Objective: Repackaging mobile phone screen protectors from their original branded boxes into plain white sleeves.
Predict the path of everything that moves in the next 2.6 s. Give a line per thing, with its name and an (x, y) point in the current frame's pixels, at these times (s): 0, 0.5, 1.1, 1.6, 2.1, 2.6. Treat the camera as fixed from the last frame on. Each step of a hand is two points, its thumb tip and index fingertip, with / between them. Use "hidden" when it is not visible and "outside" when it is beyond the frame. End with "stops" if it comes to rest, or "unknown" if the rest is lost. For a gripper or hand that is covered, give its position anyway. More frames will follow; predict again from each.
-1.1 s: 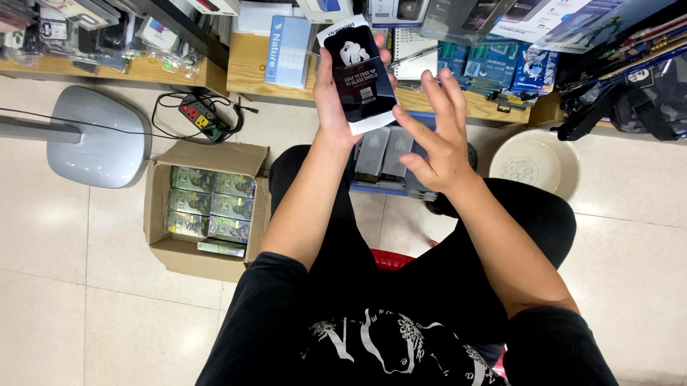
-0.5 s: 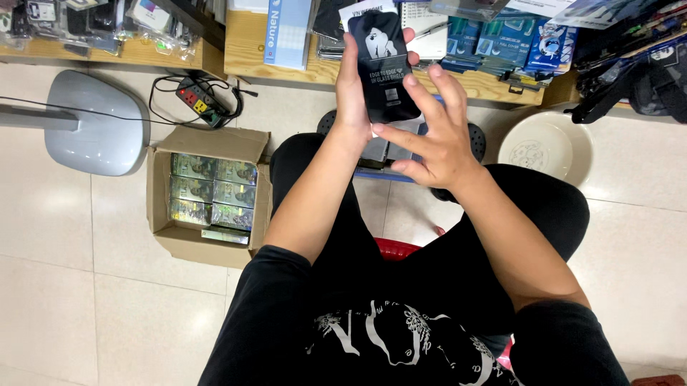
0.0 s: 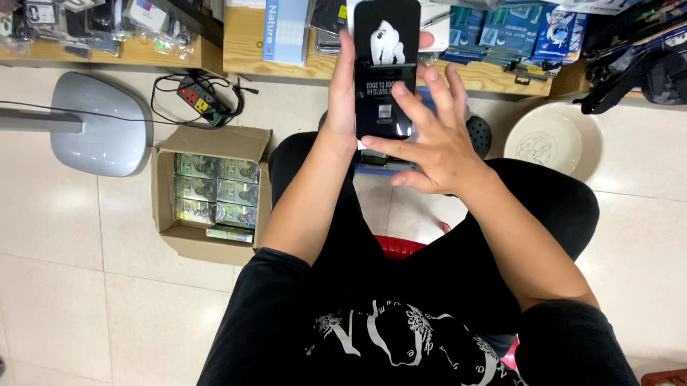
black gorilla-print screen protector: (385, 68) (417, 82) (421, 85) (430, 99) (437, 95) (489, 76)
white paper sleeve: (378, 71) (407, 90) (414, 95) (421, 105) (422, 101) (420, 89)
left hand: (343, 33)/(422, 34) (379, 60)/(443, 71) (386, 62)/(433, 59) (405, 79)/(432, 68) (410, 82)/(454, 100) (427, 79)/(432, 58)
right hand: (401, 183)/(364, 140) (416, 165)/(391, 114) (414, 159)/(395, 101) (426, 144)/(421, 75) (483, 99)/(505, 18) (515, 49)/outside

